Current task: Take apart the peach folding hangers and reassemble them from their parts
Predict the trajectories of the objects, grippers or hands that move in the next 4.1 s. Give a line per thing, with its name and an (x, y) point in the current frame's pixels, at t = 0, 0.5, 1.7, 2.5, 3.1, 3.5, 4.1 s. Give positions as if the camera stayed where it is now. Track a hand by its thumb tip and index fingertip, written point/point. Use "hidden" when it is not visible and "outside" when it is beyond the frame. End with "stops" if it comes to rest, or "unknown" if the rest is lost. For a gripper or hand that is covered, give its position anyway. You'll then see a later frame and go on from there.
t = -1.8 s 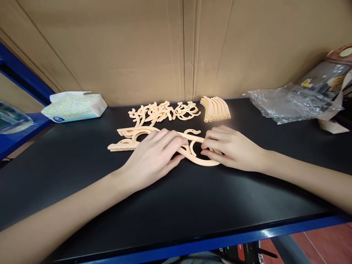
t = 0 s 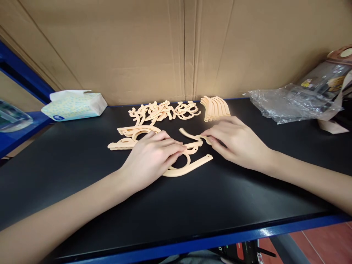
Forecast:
peach folding hanger body: (179, 161) (178, 159) (177, 154) (178, 151) stops
peach hanger hook piece: (198, 138) (209, 140) (211, 144) (210, 143) (211, 145) (210, 147) (211, 149)
left hand: (182, 151)/(185, 151) (177, 148)/(179, 150) (180, 164)/(185, 164) (180, 158)/(183, 160) (185, 160)/(193, 156) (186, 160)/(191, 159) (186, 160)/(187, 161)
right hand: (209, 139)/(203, 138) (212, 151)/(209, 157) (207, 145)/(210, 147) (205, 144)/(205, 147) (201, 153)/(206, 158) (202, 153)/(209, 156) (203, 152)/(211, 154)

